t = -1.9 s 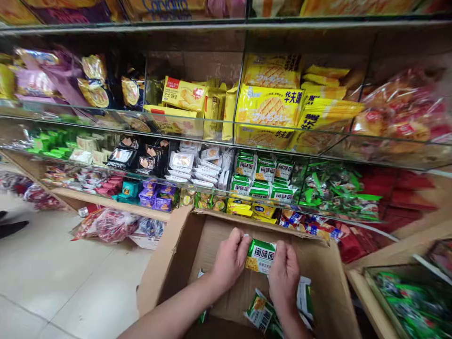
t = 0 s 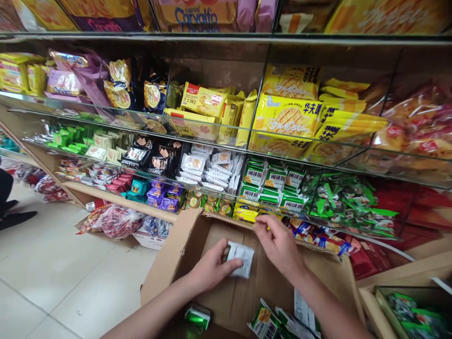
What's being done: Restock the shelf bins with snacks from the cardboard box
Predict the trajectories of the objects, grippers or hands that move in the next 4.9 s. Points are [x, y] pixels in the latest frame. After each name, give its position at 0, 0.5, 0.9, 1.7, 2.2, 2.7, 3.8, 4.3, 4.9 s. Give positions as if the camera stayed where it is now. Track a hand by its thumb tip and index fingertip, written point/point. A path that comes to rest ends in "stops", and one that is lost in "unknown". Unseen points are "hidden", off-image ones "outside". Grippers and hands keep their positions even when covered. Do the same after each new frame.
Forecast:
green and white cracker packet: [239, 259] [268, 245] [263, 252] [277, 247] [253, 256] [293, 217] hidden [299, 181] [299, 181]
green and white cracker packet: [266, 323] [266, 323] [266, 323] [266, 323] [266, 323] [266, 323] [266, 323] [267, 322] [261, 286]
left hand: [240, 260]/[234, 256] [269, 248]/[263, 233] [250, 225]/[248, 235] [250, 230]/[250, 230] [249, 229]/[264, 225] [251, 245]/[256, 235] [272, 178]/[280, 174] [234, 310]/[237, 307] [256, 295]/[256, 268]
right hand: [259, 219]/[256, 217] [284, 240]/[278, 237] [278, 242]/[272, 252] [285, 254]/[284, 255] [277, 270]/[274, 267] [298, 227]/[303, 213] [299, 175]/[294, 177] [276, 317]/[262, 292] [266, 288]/[265, 278]

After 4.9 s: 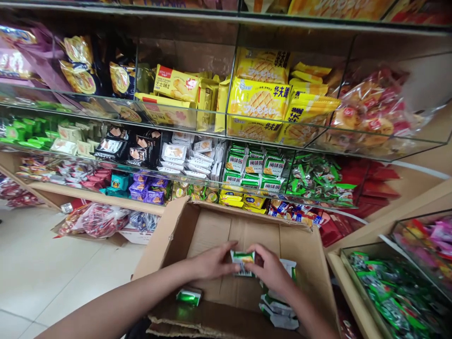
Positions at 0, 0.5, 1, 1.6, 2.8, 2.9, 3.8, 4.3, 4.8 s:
green and white cracker packet: [243, 262] [250, 238] [245, 243] [239, 234] [233, 164] stops
left hand: [238, 269]/[239, 247] [243, 219]/[246, 224] [235, 219]/[233, 229] [224, 215]/[224, 225] [240, 252]/[237, 258] [241, 254]/[237, 260] [245, 270]/[241, 274] [243, 278]/[243, 280] [240, 281]/[243, 282]
right hand: [248, 263]/[247, 255] [267, 225]/[263, 229] [266, 232]/[261, 237] [243, 243]/[241, 236] [237, 166]/[239, 155] [241, 164]/[243, 155] [250, 167]/[247, 156] [251, 162]/[250, 152] [237, 168]/[237, 160]

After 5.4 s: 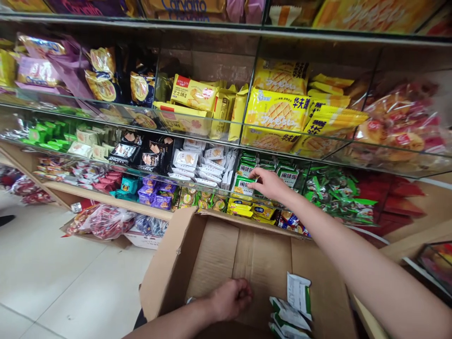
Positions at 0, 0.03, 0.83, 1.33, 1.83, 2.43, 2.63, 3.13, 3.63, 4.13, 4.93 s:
green and white cracker packet: [282, 310] [282, 310] [282, 310] [282, 310] [275, 305] [267, 269] [264, 258] [259, 245] [269, 217] [249, 169] [247, 172]
left hand: [248, 301]/[252, 300] [248, 301]/[252, 301] [247, 302]/[251, 303] [244, 306]/[249, 306] [245, 317]/[252, 315] [267, 270]/[265, 253] [269, 260]/[263, 243] [251, 238]/[252, 234] [241, 245]/[237, 243] [246, 273]/[241, 273] [250, 296]/[245, 290]
right hand: [250, 184]/[250, 179] [249, 184]/[249, 179] [248, 181]/[248, 183] [251, 176]/[249, 176] [284, 329]/[267, 312] [272, 259]/[270, 251] [279, 244]/[270, 244] [267, 248]/[269, 238] [263, 220]/[282, 206] [250, 168]/[250, 159] [247, 171]/[248, 170]

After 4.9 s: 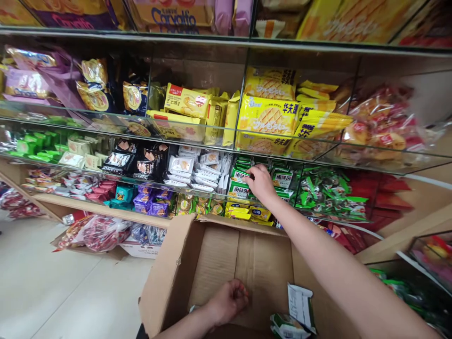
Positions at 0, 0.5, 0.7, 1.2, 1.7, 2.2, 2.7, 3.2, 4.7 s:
green and white cracker packet: [286, 323] [286, 323] [286, 323] [279, 307] [271, 276] [270, 256] [261, 259] [250, 272] [264, 180]
left hand: [252, 302]/[246, 297] [247, 312]/[248, 307] [249, 315]/[251, 312] [256, 304]/[253, 285] [260, 254]/[265, 258] [260, 262]/[268, 245] [255, 273]/[251, 230] [251, 261]/[247, 243] [211, 323]/[218, 315]
right hand: [242, 175]/[244, 174] [273, 237]/[268, 237] [282, 311]/[273, 297] [278, 299]/[270, 303] [282, 251]/[271, 254] [285, 254]/[272, 243] [267, 267]/[270, 245] [255, 270]/[252, 245] [273, 273]/[262, 265]

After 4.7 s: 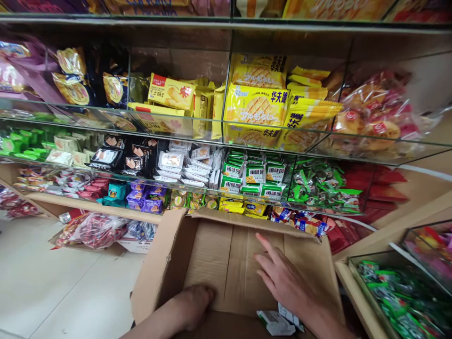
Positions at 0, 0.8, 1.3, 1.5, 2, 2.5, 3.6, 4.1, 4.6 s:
green and white cracker packet: hidden [243, 273] [241, 268] [236, 273] [277, 171] [274, 172] [278, 178] stops
green and white cracker packet: [290, 315] [290, 315] [290, 315] [290, 315] [290, 315] [290, 315] hidden [261, 270] [266, 265]
left hand: [202, 317]/[211, 309] [238, 255]/[239, 252] [242, 266]/[237, 250] [243, 283]/[241, 264] [252, 187]/[256, 170] [251, 178]/[251, 171] [259, 208]/[272, 200] [266, 275]/[261, 248] [266, 284]/[268, 253]
right hand: [263, 268]/[253, 260] [249, 259]/[244, 265] [247, 266]/[245, 258] [243, 277]/[246, 252] [284, 179]/[286, 162] [281, 173]/[278, 176] [290, 298]/[276, 286] [270, 256]/[267, 249] [278, 259]/[272, 246]

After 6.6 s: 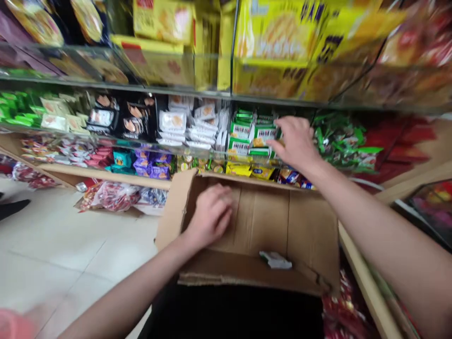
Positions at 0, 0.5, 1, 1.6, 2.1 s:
green and white cracker packet: [275, 260] [272, 263] [257, 229] [255, 202] [264, 182]
left hand: [226, 214]/[232, 203] [199, 218]/[195, 196] [243, 232]/[239, 209] [261, 202]/[259, 192] [239, 204]/[238, 190]
right hand: [269, 145]/[273, 128] [273, 255]/[277, 245] [271, 215]/[258, 220] [265, 207]/[262, 200] [271, 187]/[274, 174]

